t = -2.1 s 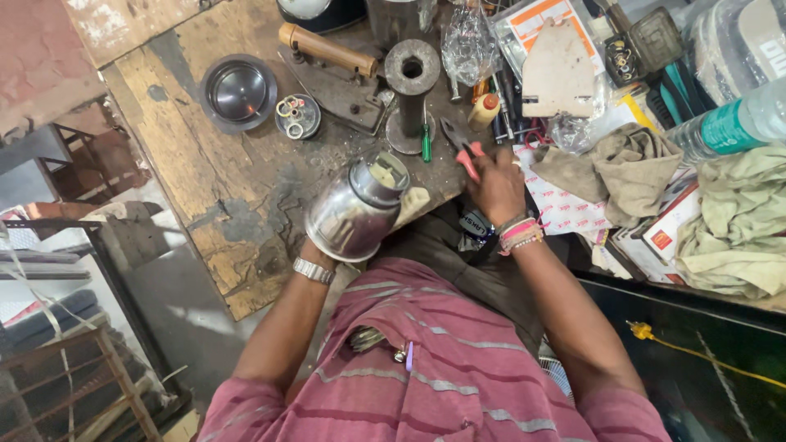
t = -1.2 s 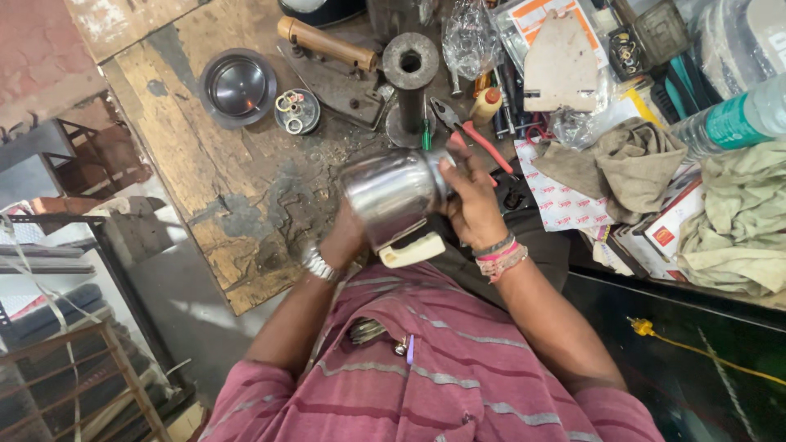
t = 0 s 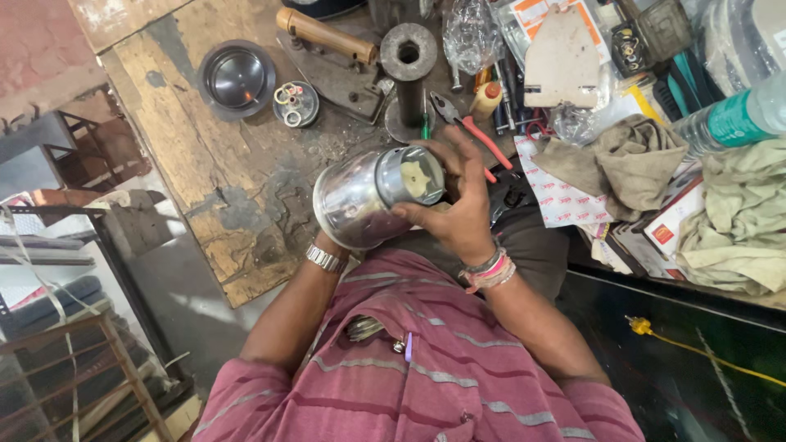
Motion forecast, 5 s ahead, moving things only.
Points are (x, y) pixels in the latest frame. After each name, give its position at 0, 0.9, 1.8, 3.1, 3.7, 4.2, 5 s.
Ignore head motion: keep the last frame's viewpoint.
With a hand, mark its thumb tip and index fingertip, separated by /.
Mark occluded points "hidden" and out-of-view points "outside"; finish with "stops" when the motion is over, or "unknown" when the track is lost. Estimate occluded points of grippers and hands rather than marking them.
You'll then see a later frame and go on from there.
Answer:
steel mixer jar with cream handle: (375, 196) (359, 212) (382, 222) (377, 205) (360, 199) (360, 198) (371, 204)
cream plastic coupler: (419, 177) (406, 185) hidden hidden (379, 182) (380, 180) (413, 190)
left hand: (406, 203)/(403, 165) (396, 224)/(396, 191) (405, 231)/(408, 217) (384, 214)/(386, 192) (398, 213)/(392, 169) (409, 216)/(401, 169) (397, 218)/(394, 176)
right hand: (399, 213)/(448, 134) (418, 202)/(420, 186) (428, 203)/(422, 190) (421, 192)/(418, 184) (383, 217)/(377, 157) (385, 212)/(391, 157) (408, 179)/(411, 150)

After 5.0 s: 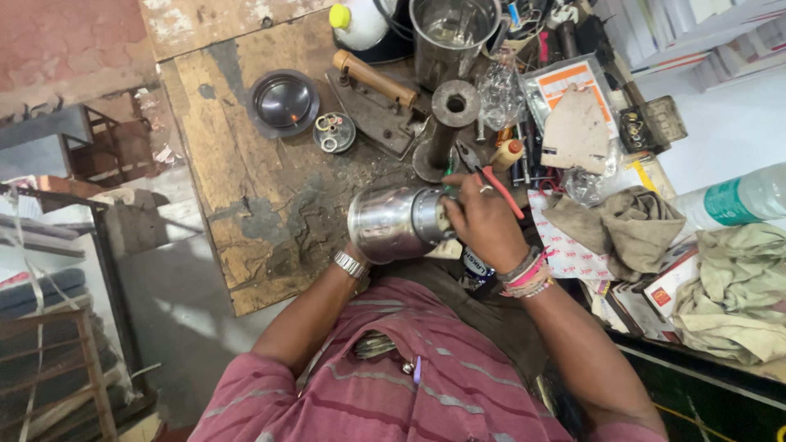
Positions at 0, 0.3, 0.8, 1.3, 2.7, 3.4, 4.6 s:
steel mixer jar with cream handle: (395, 223) (392, 220) (393, 219) (391, 218) (384, 212) stops
cream plastic coupler: (443, 214) (423, 207) (422, 207) (420, 205) (459, 196) (468, 201) (468, 201)
left hand: (419, 240)/(421, 201) (408, 224)/(418, 195) (425, 243)/(427, 200) (422, 236)/(424, 199) (415, 227)/(415, 196) stops
right hand: (443, 202)/(450, 177) (428, 233)/(425, 185) (428, 237)/(423, 185) (426, 231)/(426, 178) (456, 212)/(462, 199) (661, 137)/(667, 131) (654, 136)/(654, 135)

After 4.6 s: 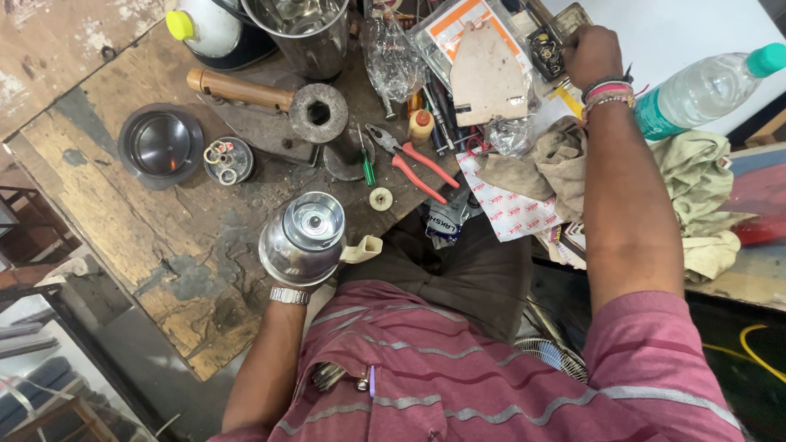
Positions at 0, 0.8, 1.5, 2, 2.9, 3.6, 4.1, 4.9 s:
steel mixer jar with cream handle: (302, 239) (303, 246) (305, 248) (307, 244) (307, 246) (335, 224) (330, 241) (329, 238)
left hand: (342, 239)/(332, 214) (341, 242)/(328, 215) (344, 247)/(334, 220) (346, 246)/(333, 215) (342, 244)/(331, 217) (374, 229)/(367, 193) (371, 239)/(359, 205) (371, 240)/(361, 209)
right hand: (569, 50)/(568, 49) (543, 49)/(555, 41) (549, 45)/(570, 38) (565, 49)/(569, 38) (548, 39)/(552, 34) (383, 215)/(367, 205) (362, 245)/(357, 233) (353, 235)/(345, 225)

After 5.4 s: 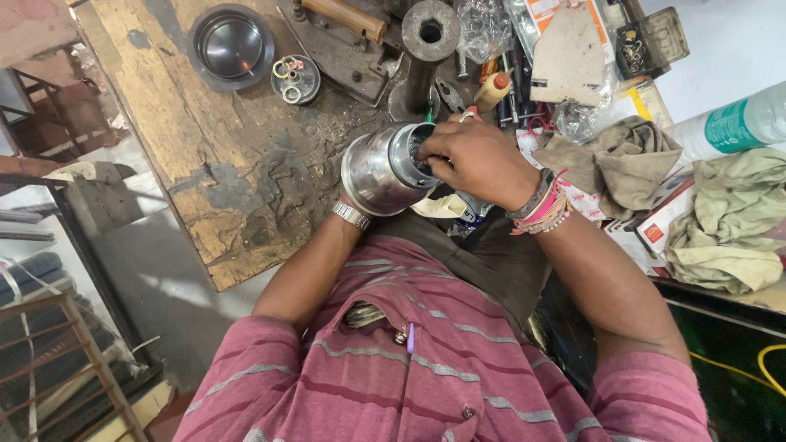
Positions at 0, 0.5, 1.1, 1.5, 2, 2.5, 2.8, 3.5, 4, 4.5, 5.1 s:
steel mixer jar with cream handle: (389, 169) (389, 168) (389, 170) (390, 171) (392, 175) (396, 173) (383, 171) (370, 167) stops
small brass washer: (418, 156) (419, 155) (419, 158) (417, 159) (418, 163) (426, 161) (402, 159) (387, 155) stops
left hand: (430, 182)/(430, 148) (428, 180)/(427, 147) (430, 182)/(431, 146) (429, 180)/(431, 148) (429, 190)/(430, 151) (431, 182)/(431, 143) (423, 186)/(423, 152) (408, 182)/(406, 152) (402, 171)/(400, 145) (402, 173)/(398, 148) (400, 181)/(397, 148)
right hand: (431, 166)/(424, 158) (437, 156)/(431, 144) (439, 161)/(430, 150) (428, 163)/(427, 153) (438, 164)/(432, 152) (435, 167)/(435, 157) (591, 55)/(600, 34) (643, 47)/(637, 35) (647, 61)/(642, 55) (630, 51)/(633, 39) (644, 51)/(648, 46)

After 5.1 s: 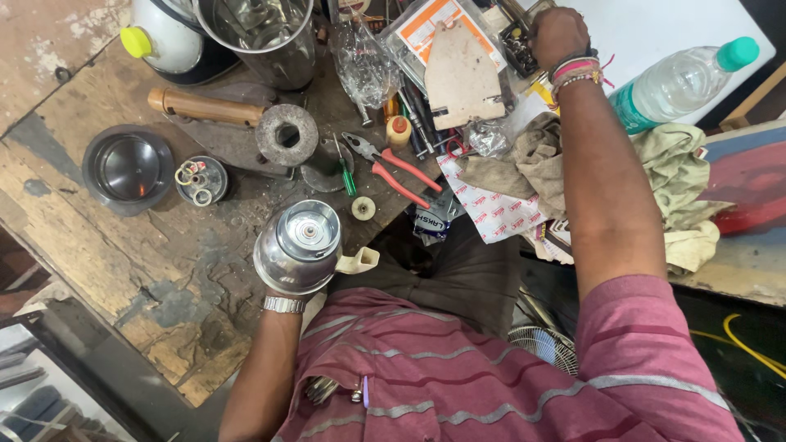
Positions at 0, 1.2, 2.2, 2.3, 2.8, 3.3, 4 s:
steel mixer jar with cream handle: (298, 247) (314, 248) (316, 255) (315, 256) (317, 254) (307, 253) (309, 258)
cream plastic coupler: (364, 207) (364, 207) (364, 207) (364, 207) (364, 207) (364, 207) (348, 221)
left hand: (337, 249)/(323, 219) (360, 246)/(345, 215) (318, 274)/(328, 207) (315, 277)/(329, 208) (363, 259)/(343, 213) (351, 248)/(338, 217) (345, 259)/(332, 227)
right hand: (532, 41)/(534, 35) (330, 248)/(330, 239) (336, 251)/(324, 243) (341, 250)/(318, 246) (339, 258)/(330, 254) (371, 193)/(365, 177) (350, 233)/(347, 218)

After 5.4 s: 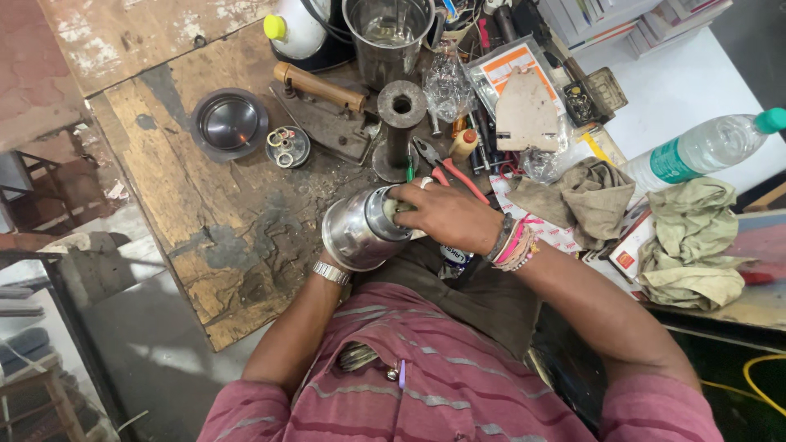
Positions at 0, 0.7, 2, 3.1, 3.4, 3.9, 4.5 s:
steel mixer jar with cream handle: (366, 228) (366, 218) (371, 218) (375, 213) stops
cream plastic coupler: (394, 209) (400, 199) (386, 208) (400, 195) (397, 195) (399, 191) (404, 188)
left hand: (397, 237)/(398, 206) (401, 226)/(401, 193) (406, 219)/(406, 187) (409, 221)/(408, 188) (402, 208)/(408, 184) (397, 198)/(407, 183) (408, 209)/(410, 183)
right hand: (422, 224)/(399, 223) (408, 211)/(396, 188) (413, 224)/(393, 221) (412, 206)/(395, 186) (410, 207)/(406, 197) (404, 187)/(407, 181) (406, 188)/(411, 179)

